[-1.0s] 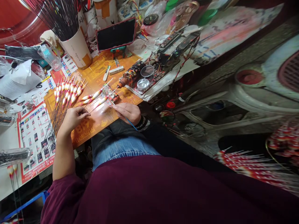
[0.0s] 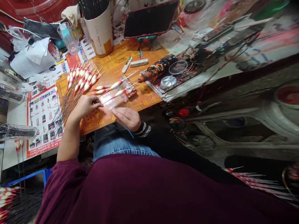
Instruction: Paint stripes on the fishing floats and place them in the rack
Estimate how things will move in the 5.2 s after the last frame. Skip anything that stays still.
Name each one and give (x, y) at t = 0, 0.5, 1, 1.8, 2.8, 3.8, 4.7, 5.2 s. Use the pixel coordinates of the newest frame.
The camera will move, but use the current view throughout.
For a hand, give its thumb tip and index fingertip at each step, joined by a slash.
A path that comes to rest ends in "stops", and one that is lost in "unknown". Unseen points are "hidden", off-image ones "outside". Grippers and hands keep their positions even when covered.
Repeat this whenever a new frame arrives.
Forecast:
thin blue paintbrush: (124, 124) (125, 125) (124, 125) (124, 123) (126, 125) (133, 122) (137, 112) hidden
pair of red and white fishing floats: (117, 89) (117, 89) (117, 89) (118, 89) (81, 82) hidden hidden hidden
pair of red and white fishing floats: (100, 91) (100, 91) (100, 91) (100, 91) (100, 91) (112, 88) (114, 88) (115, 88)
left hand: (103, 105)/(100, 107) (103, 105)/(100, 107) (103, 105)/(100, 107) (103, 105)/(100, 107) (84, 97)/(84, 98) (95, 102)/(94, 104) (100, 102)/(98, 105) (101, 102)/(98, 105)
right hand: (117, 117)/(112, 112) (116, 116)/(111, 111) (117, 117)/(112, 112) (117, 117)/(112, 113) (118, 117)/(112, 114) (122, 117)/(118, 110) (129, 107)/(124, 101) unknown

